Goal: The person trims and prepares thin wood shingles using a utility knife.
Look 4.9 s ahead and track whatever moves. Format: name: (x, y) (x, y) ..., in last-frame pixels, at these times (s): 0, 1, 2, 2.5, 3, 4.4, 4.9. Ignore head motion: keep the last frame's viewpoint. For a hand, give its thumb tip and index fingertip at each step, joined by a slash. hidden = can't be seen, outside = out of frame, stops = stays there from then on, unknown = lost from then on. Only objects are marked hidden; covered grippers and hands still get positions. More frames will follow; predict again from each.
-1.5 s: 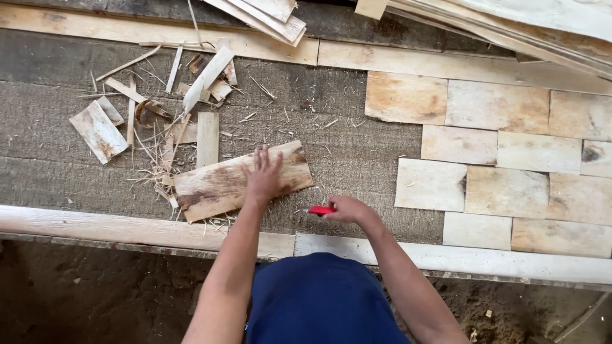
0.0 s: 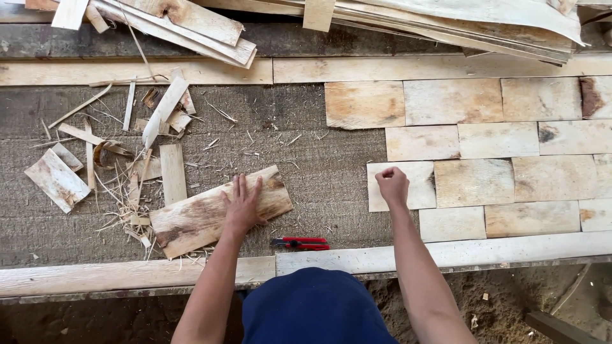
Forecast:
wide brown-streaked wood shingle: (221, 212) (221, 212) (221, 212) (221, 212) (222, 211) (289, 190) (298, 190)
left hand: (267, 226)/(261, 179) (267, 226)/(261, 177) (265, 225)/(261, 177) (265, 226)/(260, 178) (265, 226)/(260, 178) (245, 216)/(225, 201) (254, 217)/(235, 199)
right hand: (379, 176)/(380, 175) (372, 161)/(376, 158) (327, 145)/(328, 139) (286, 157)/(279, 146) (284, 173)/(281, 170) (351, 207)/(352, 199) (361, 207)/(361, 199)

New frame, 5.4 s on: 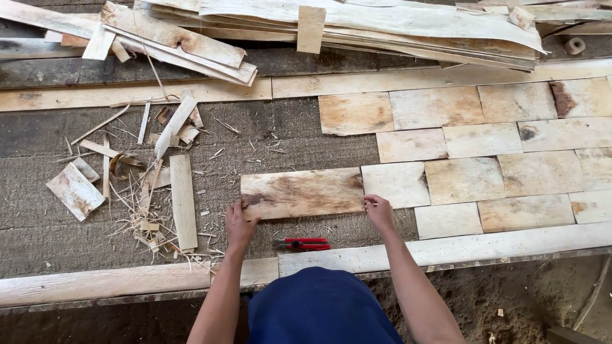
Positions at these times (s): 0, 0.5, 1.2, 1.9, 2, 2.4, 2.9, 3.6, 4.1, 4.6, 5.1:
left hand: (261, 221)/(243, 203) (261, 222)/(243, 204) (260, 222)/(243, 202) (259, 223)/(242, 203) (259, 223)/(242, 203) (259, 223)/(243, 203) (261, 222)/(244, 203) (260, 221)/(243, 203) (258, 221)/(253, 202) (262, 217)/(254, 203) (284, 218)/(286, 197)
right hand: (365, 206)/(361, 199) (371, 203)/(363, 198) (368, 202)/(361, 197) (368, 203)/(363, 197) (369, 202)/(365, 196) (368, 202)/(364, 197) (364, 201)/(363, 196) (334, 208)/(341, 187) (331, 208)/(341, 187) (329, 211)/(317, 194) (321, 210)/(321, 197)

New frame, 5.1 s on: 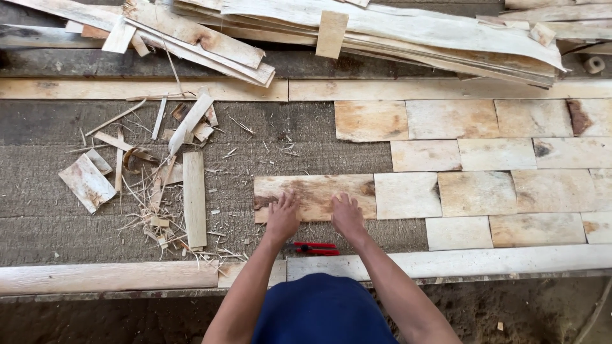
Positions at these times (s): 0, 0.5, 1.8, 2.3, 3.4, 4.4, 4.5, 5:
left hand: (297, 222)/(299, 201) (298, 218)/(299, 202) (292, 218)/(292, 180) (292, 223)/(286, 181) (273, 216)/(253, 201) (271, 221)/(256, 204) stops
right hand: (333, 216)/(334, 203) (329, 213)/(334, 207) (339, 221)/(333, 187) (337, 221)/(335, 181) (378, 203)/(377, 198) (376, 204)/(375, 198) (376, 203)/(375, 197) (376, 201)/(380, 195)

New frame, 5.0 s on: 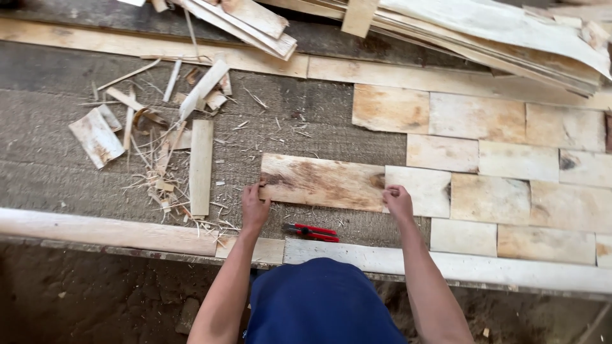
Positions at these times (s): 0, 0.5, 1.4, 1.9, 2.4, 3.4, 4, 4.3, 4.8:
red utility knife: (312, 232) (312, 232) (302, 227) (273, 218) (237, 223) (231, 191) stops
short white stained shingle piece: (97, 138) (97, 138) (97, 138) (97, 138) (97, 138) (85, 128) (87, 132) (90, 134) (91, 120)
small grayish wood offcut: (110, 117) (110, 117) (110, 117) (110, 117) (110, 117) hidden (113, 122) (116, 117) (99, 98)
left hand: (272, 200)/(262, 184) (255, 208)/(253, 194) (202, 208)/(186, 187) (190, 202)/(192, 190) (108, 164)/(99, 154) (81, 106)/(83, 105) (104, 123)/(72, 105) (108, 124)/(87, 108) (89, 102)/(82, 98)
right hand: (383, 194)/(387, 188) (338, 224)/(339, 217) (310, 233)/(306, 228) (261, 223)/(273, 223) (225, 221)/(233, 233) (220, 195)/(225, 202) stops

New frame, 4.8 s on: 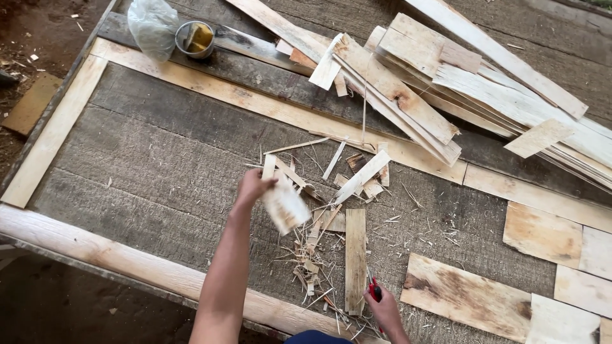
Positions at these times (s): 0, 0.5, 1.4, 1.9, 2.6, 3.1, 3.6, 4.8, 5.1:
red utility knife: (375, 290) (380, 288) (383, 282) stops
short white stained shingle piece: (285, 205) (349, 94) (343, 98) stops
small grayish wood offcut: (269, 168) (316, 88) (311, 121) stops
pale medium wood strip: (362, 175) (362, 175) (370, 165) (381, 83) (361, 100) (361, 100) (361, 100) (367, 77) (369, 70)
small pink-stained wood strip: (383, 171) (383, 171) (383, 171) (383, 171) (383, 166) (350, 78) stops
thin white wood stick: (334, 160) (334, 160) (334, 160) (334, 160) (334, 160) (342, 151) (350, 144) (354, 94) (341, 118)
left hand: (279, 182)/(264, 172) (350, 101)/(315, 92) (358, 184)/(358, 162) (359, 98)/(370, 83) (373, 165)/(388, 161) (366, 130)/(349, 129) (354, 146)/(341, 141) (347, 100)/(347, 99) (360, 145)/(365, 131)
right hand: (364, 293)/(364, 298) (370, 290)/(369, 294) (373, 288)/(373, 288) (373, 287)/(374, 286) stops

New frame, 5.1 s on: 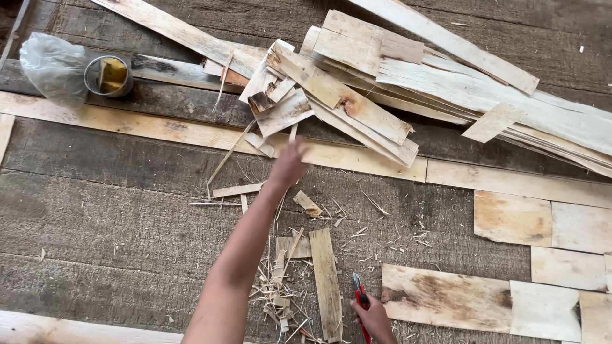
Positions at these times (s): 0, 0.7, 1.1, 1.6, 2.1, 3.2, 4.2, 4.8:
red utility knife: (361, 298) (334, 302) (382, 257) (346, 274) (320, 284) outside outside outside
long tan wood slat: (326, 284) (323, 275) (386, 242) (354, 245) (319, 252) (407, 331) (416, 337) (418, 333)
left hand: (311, 163)/(314, 148) (285, 232)/(286, 215) (212, 274)/(195, 259) (211, 276)/(197, 259) (208, 275)/(199, 263) outside (347, 343)/(344, 342) (333, 321)/(336, 315)
right hand: (352, 304)/(352, 302) (327, 303)/(328, 302) (375, 264)/(393, 249) (344, 274)/(347, 267) (311, 284)/(318, 271) outside outside outside

